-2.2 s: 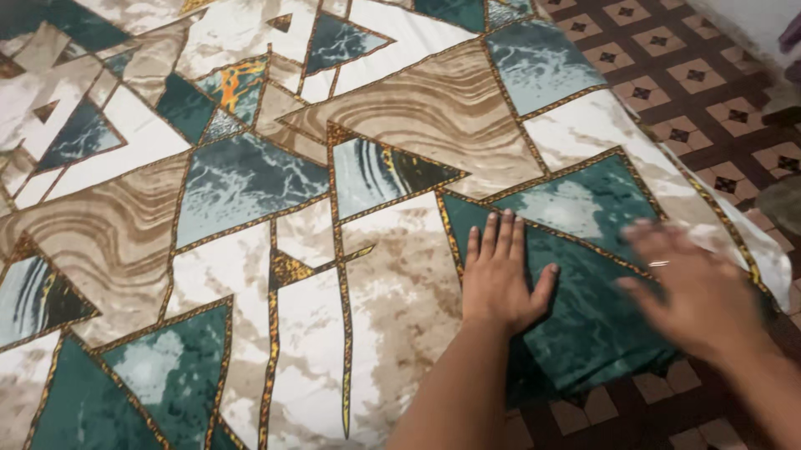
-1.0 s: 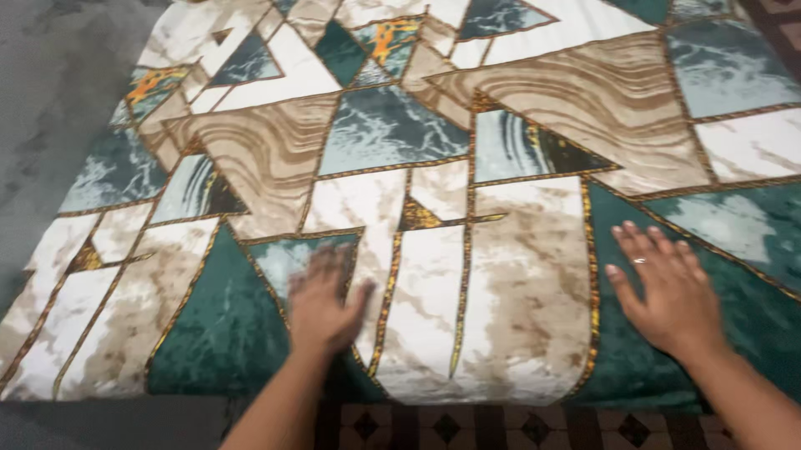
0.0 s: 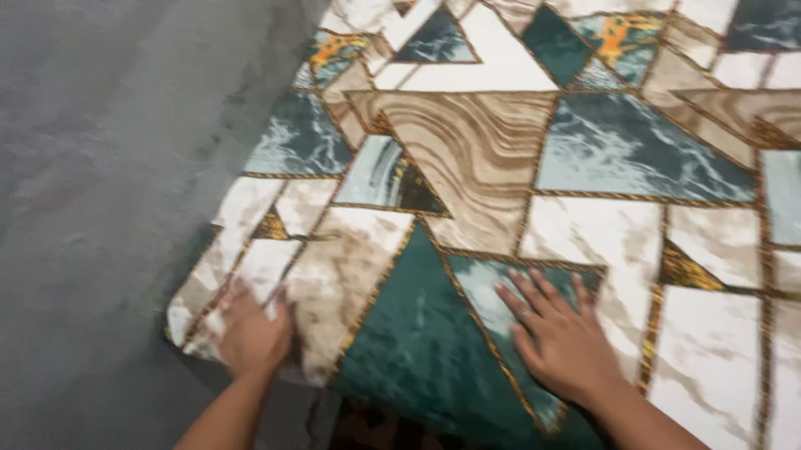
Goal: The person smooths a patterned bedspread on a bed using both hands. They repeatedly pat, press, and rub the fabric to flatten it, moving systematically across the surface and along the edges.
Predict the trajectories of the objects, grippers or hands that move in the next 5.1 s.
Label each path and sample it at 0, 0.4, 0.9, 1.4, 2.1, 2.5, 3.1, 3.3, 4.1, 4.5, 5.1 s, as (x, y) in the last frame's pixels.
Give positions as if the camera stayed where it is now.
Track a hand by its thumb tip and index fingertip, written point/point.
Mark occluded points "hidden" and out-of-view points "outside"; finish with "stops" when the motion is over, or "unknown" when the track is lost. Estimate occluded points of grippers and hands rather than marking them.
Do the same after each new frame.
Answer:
green, white and beige patterned bedspread: (526, 200) (487, 160) (440, 92) (410, 29) (385, 124) (383, 119) (372, 110) (373, 109) (398, 111) (377, 126) (367, 149)
left hand: (289, 288)/(241, 279) (381, 187)/(354, 166) (341, 141)/(310, 141) (343, 144)/(308, 136) (342, 144)/(308, 141) (341, 144)/(307, 143) (245, 174)/(237, 165) (243, 188)/(231, 180) (215, 225)/(214, 220) (207, 199)/(219, 205) (200, 325)/(180, 300)
right hand: (516, 331)/(503, 288) (474, 226)/(480, 214) (407, 75)/(403, 68) (358, 71)/(342, 36) (351, 73)/(361, 48) (324, 90)/(327, 80) (268, 169)/(257, 150) (255, 164)/(244, 158) (240, 266)/(231, 239) (217, 294)/(208, 265) (218, 339)/(201, 309)

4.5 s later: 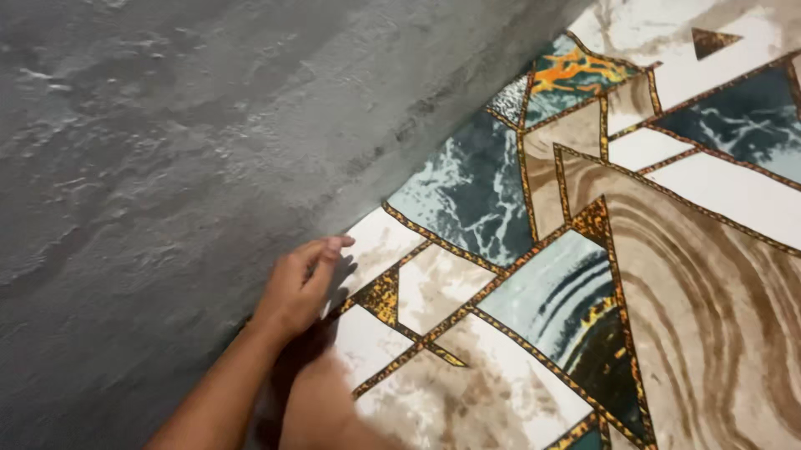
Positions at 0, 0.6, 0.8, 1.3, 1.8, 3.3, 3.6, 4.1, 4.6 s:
green, white and beige patterned bedspread: (601, 250) (562, 264) (558, 265) (554, 270) (538, 266) (732, 297) (777, 362) outside outside
left hand: (334, 247)/(343, 247) (264, 367)/(258, 327) (250, 383)/(234, 353) (251, 350)/(269, 355) (259, 332)/(248, 316) (618, 445)/(608, 408) outside/(602, 433) outside outside
right hand: (294, 366)/(300, 314) (272, 420)/(271, 359) (271, 417)/(264, 353) (249, 412)/(266, 330) (289, 367)/(275, 319) outside/(633, 418) outside outside outside

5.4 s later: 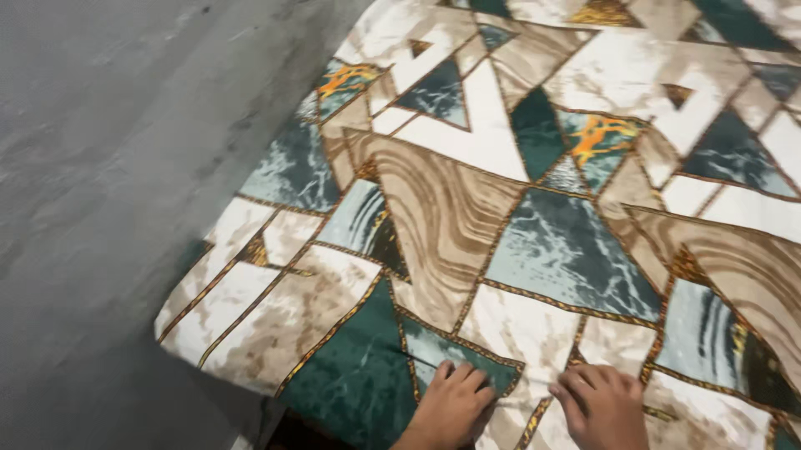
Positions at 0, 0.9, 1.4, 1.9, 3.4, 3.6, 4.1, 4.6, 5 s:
green, white and beige patterned bedspread: (526, 212) (564, 269) (647, 341) (717, 382) (778, 352) outside outside outside outside
left hand: (487, 417)/(495, 397) outside outside outside outside outside outside outside outside
right hand: (546, 386)/(558, 369) outside outside outside outside outside outside outside outside

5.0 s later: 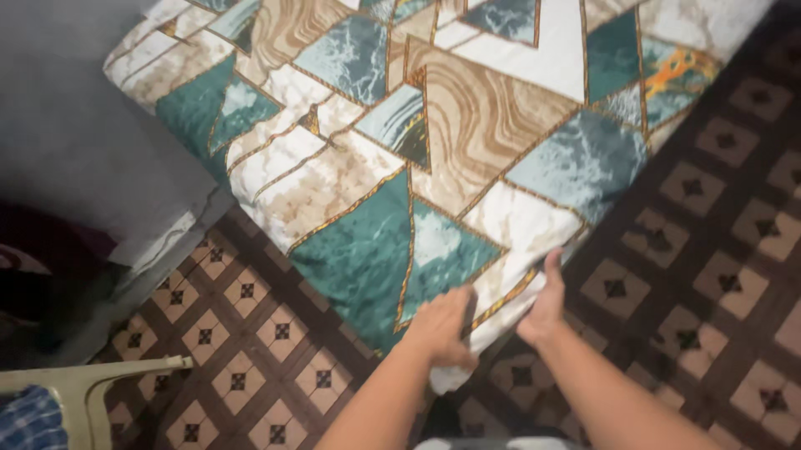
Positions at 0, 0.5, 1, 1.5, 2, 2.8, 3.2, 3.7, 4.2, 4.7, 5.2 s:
green, white and beige patterned bedspread: (413, 138) (452, 115) (481, 54) outside (521, 4) (525, 23) (526, 7) outside outside outside outside
left hand: (472, 365)/(470, 297) (533, 280)/(503, 263) (593, 199)/(580, 155) (594, 49)/(581, 28) (593, 69)/(570, 49) (575, 41)/(548, 30) (557, 34)/(540, 33) (499, 25)/(474, 15) outside outside outside
right hand: (560, 250)/(503, 246) (597, 203)/(608, 193) (619, 120)/(613, 89) (614, 41)/(606, 17) outside outside (551, 4)/outside (527, 3)/outside outside outside outside

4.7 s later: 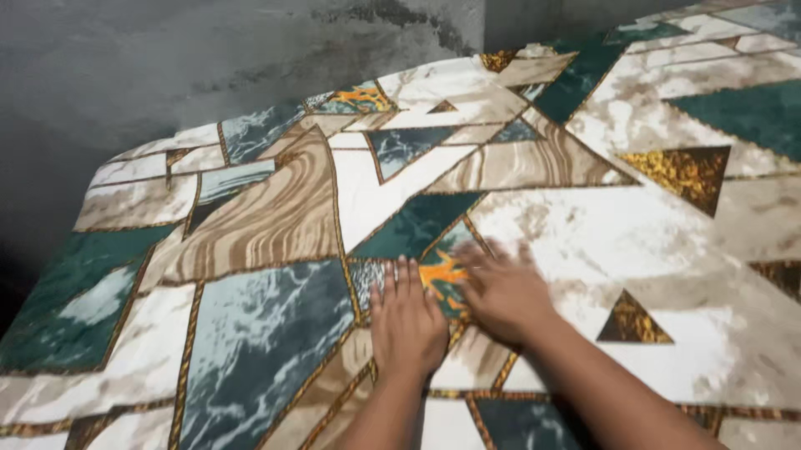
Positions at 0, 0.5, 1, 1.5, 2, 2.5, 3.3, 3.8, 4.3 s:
green, white and beige patterned bedspread: (451, 244) (439, 234) (464, 223) (451, 236) (470, 233) (497, 236) (583, 237) (587, 231) (625, 242)
left hand: (432, 289)/(409, 257) (441, 300)/(412, 261) (441, 269)/(414, 257) (491, 231)/(466, 207) (491, 231)/(466, 208) (515, 230)/(466, 204) (675, 240)/(643, 206) (708, 239)/(644, 201) (702, 241)/(642, 202)
right hand: (462, 285)/(462, 253) (400, 272)/(392, 241) (644, 195)/(667, 167) (567, 227)/(571, 201) (584, 233)/(578, 223) (654, 231)/(660, 201) (679, 240)/(671, 223) outside outside

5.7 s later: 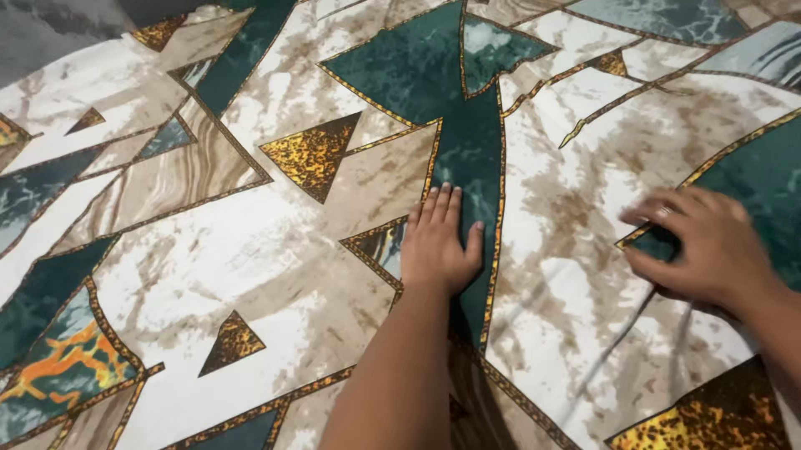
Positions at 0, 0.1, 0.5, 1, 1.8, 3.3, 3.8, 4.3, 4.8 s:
green, white and beige patterned bedspread: (388, 225) (388, 231) (439, 224) (526, 190) (561, 176) (531, 179) (549, 166) (523, 152) (592, 126)
left hand: (476, 221)/(452, 183) (476, 221)/(450, 184) (508, 219)/(451, 183) (636, 244)/(615, 199) (735, 187)/(681, 152) (768, 205)/(683, 157) (779, 196)/(693, 149) (770, 168)/(691, 144) outside
right hand: (625, 258)/(621, 212) (591, 255)/(579, 206) (671, 290)/(662, 235) (715, 283)/(731, 223) (764, 214)/(761, 172) outside (776, 174)/(767, 143) outside outside

